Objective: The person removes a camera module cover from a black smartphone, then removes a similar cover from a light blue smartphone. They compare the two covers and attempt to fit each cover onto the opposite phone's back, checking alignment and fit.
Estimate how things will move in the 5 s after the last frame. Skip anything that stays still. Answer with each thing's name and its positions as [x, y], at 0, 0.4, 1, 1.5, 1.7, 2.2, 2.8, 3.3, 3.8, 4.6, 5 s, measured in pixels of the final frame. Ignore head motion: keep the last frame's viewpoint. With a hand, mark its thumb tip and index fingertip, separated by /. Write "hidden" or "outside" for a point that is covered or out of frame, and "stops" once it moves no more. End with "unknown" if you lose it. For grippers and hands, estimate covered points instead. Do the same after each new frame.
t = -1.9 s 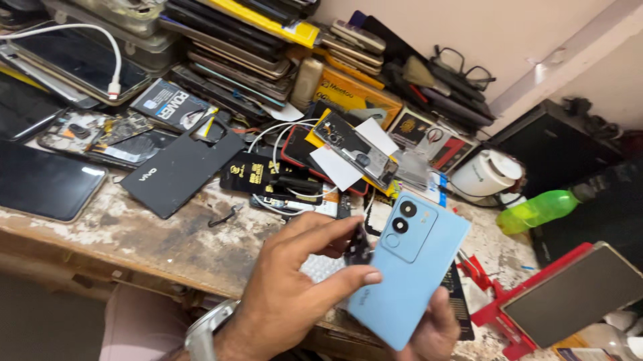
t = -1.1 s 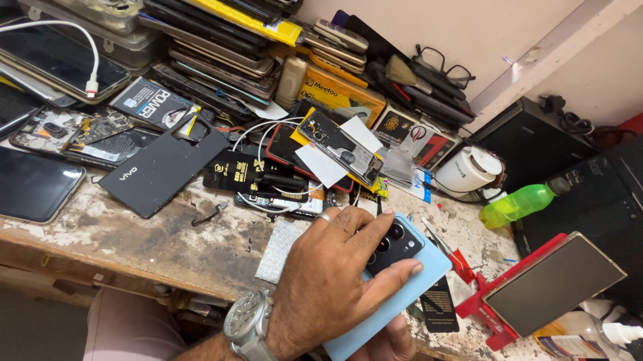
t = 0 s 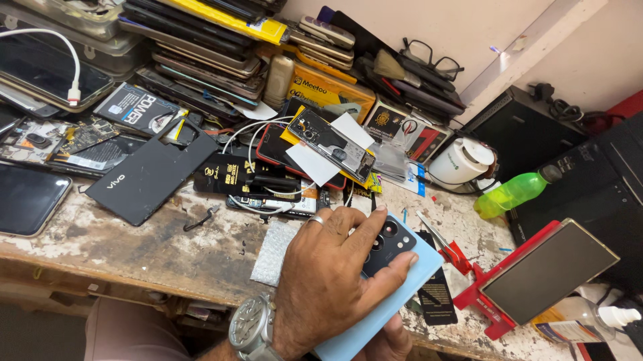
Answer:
light blue phone back panel: [394, 293] [395, 298] [370, 295] [376, 300] [374, 305] [373, 306] [326, 316] [315, 347] [311, 337] outside outside
black camera cover with silver underside: [388, 246] [389, 249] [316, 234] [306, 261] [309, 263] [317, 264] stops
light blue camera cover with black underside: hidden hidden [381, 252] [383, 257] [380, 263] [375, 260] [324, 288] [317, 323] [309, 316] [266, 320] [281, 329]
flat metal pry tool: hidden hidden hidden hidden hidden hidden [398, 292] [398, 292] [398, 292] [383, 280] [378, 271]
left hand: [408, 266]/[380, 217] [409, 265]/[381, 216] [301, 213]/[331, 211] [299, 268]/[299, 232] [306, 272]/[304, 234] [295, 277]/[293, 246] [302, 291]/[308, 286] [314, 314]/[321, 310] [319, 333]/[312, 309] [278, 344]/[279, 307] [290, 353]/[289, 314]
right hand: [397, 313]/[355, 267] [400, 320]/[362, 266] [397, 320]/[368, 251] [409, 325]/[366, 263] [409, 324]/[364, 264] [411, 317]/[364, 266] [368, 320]/[348, 284] [343, 316]/[337, 307] [343, 312]/[339, 302] [388, 293]/[394, 281] [377, 282]/[382, 277]

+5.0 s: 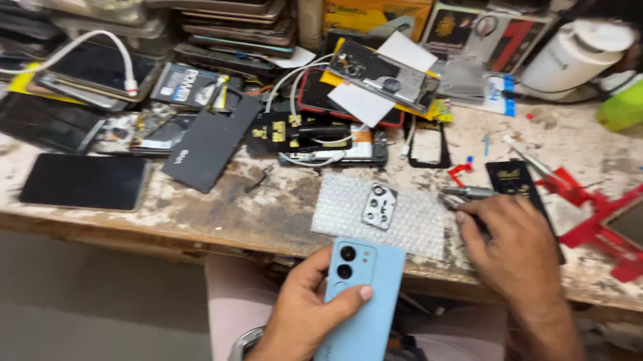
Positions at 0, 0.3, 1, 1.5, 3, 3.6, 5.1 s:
light blue phone back panel: [360, 306] [356, 308] [365, 315] [365, 313] [368, 327] [371, 335] [360, 335]
light blue camera cover with black underside: [353, 271] [348, 275] [357, 282] [359, 282] [364, 299] [370, 309] [356, 312]
flat metal pry tool: [457, 206] [467, 202] [398, 262] [397, 259] [394, 276] [398, 288] hidden
left hand: [362, 293]/[359, 256] [368, 294]/[366, 258] [374, 301]/[370, 265] [372, 302]/[371, 264] [373, 315]/[376, 289] [379, 325]/[383, 302] [343, 284]/[350, 307]
right hand: [459, 218]/[465, 213] [485, 209]/[487, 201] [411, 271]/[415, 258] [407, 271]/[409, 255] [407, 287]/[404, 272] [413, 293]/[403, 285] [458, 233]/[457, 219]

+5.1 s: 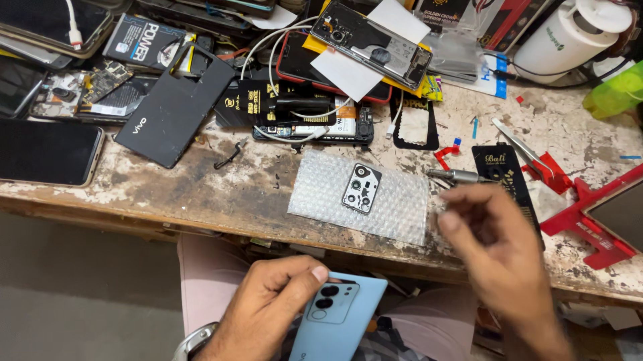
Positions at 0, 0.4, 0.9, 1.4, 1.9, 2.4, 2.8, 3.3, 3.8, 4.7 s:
light blue phone back panel: [337, 326] [337, 322] [333, 326] [335, 313] [342, 308] [339, 312] [340, 308] [341, 306] [340, 305] [344, 316]
light blue camera cover with black underside: [333, 302] [336, 294] [338, 299] [340, 295] [346, 291] [346, 294] [350, 292] [349, 290] [350, 289] [355, 307]
left hand: [320, 273]/[327, 296] [323, 262]/[321, 290] [328, 267]/[324, 297] [350, 328]/[345, 270] [350, 320]/[343, 264] [348, 319]/[344, 265] [346, 319]/[342, 266] [347, 316]/[341, 265] [346, 318]/[340, 263] [340, 333]/[341, 290]
right hand: [443, 220]/[443, 205] [433, 192]/[437, 184] [363, 303]/[369, 281] [368, 293]/[374, 282] [377, 292]/[376, 275] [376, 296]/[376, 283] [377, 291]/[379, 280] [375, 292]/[379, 280] [376, 297]/[379, 280] [373, 313]/[369, 289]

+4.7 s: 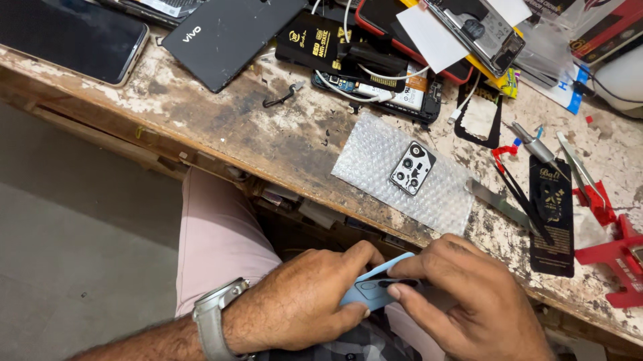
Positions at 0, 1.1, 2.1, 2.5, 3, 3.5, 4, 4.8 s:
light blue phone back panel: [370, 293] [380, 299] [379, 302] [378, 301] [358, 269] [338, 247] [328, 231] [322, 225]
light blue camera cover with black underside: [384, 287] [396, 296] [397, 298] [397, 299] [455, 269] [474, 208] [470, 190] [467, 188]
left hand: [363, 309]/[370, 267] [370, 308]/[370, 305] [370, 308]/[371, 308] [368, 302]/[366, 300] [351, 261]/[363, 260] [324, 239]/[339, 222] [318, 222]/[321, 194] [313, 221]/[317, 190]
right hand: [403, 298]/[403, 273] [414, 316]/[409, 294] [416, 325]/[410, 305] [415, 329]/[410, 309] [466, 295]/[482, 279] [482, 238]/[485, 228] [459, 230]/[465, 210] [406, 199]/[440, 144]

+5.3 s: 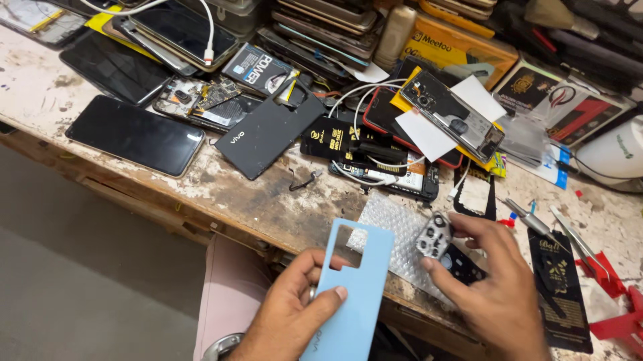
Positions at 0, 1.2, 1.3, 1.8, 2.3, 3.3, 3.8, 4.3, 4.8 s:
light blue phone back panel: [347, 296] [382, 305] [380, 299] [381, 299] [395, 293] [382, 323] [396, 331] [396, 340] [397, 344]
black camera cover with silver underside: [435, 236] [485, 296] [527, 292] [527, 301] [469, 320] [432, 332] [452, 313] [420, 304] [419, 304]
left hand: [342, 294]/[345, 269] [366, 302]/[367, 238] [367, 299]/[369, 235] [378, 308]/[384, 249] [413, 350]/[409, 264] [400, 360]/[408, 311] outside/[412, 274] [396, 345]/[407, 286] [399, 342]/[407, 288]
right hand: [428, 267]/[454, 222] [504, 338]/[497, 265] [570, 334]/[513, 263] [579, 336]/[510, 271] [521, 343]/[456, 296] [475, 341]/[488, 332] [487, 316]/[489, 295] [455, 304]/[450, 289] [451, 302]/[449, 289]

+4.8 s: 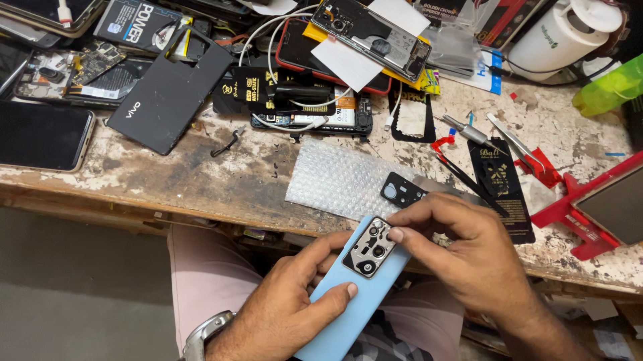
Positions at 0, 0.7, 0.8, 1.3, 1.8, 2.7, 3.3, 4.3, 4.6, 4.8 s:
light blue phone back panel: [352, 291] [335, 274] [320, 274] [323, 286] [330, 295] [327, 287] [322, 284] [325, 264] [330, 238] [331, 239]
black camera cover with silver underside: [371, 247] [464, 221] [452, 223] [371, 252] [362, 256] [356, 253] [347, 248] [355, 234] [358, 220] [359, 221]
left hand: [352, 289]/[357, 233] [324, 265]/[330, 219] [303, 253]/[329, 224] [304, 266]/[371, 299] [335, 287]/[364, 294] [337, 282]/[349, 284] [329, 272]/[347, 275] [324, 279]/[310, 208] [345, 291]/[332, 225] [335, 289]/[333, 223]
right hand: [401, 237]/[398, 224] [499, 223]/[502, 209] [493, 224]/[498, 210] [402, 237]/[394, 224] [384, 241]/[383, 228] [374, 239]/[368, 225] [375, 231]/[363, 213] [376, 225]/[372, 206] [380, 215]/[377, 194] [385, 215]/[379, 192]

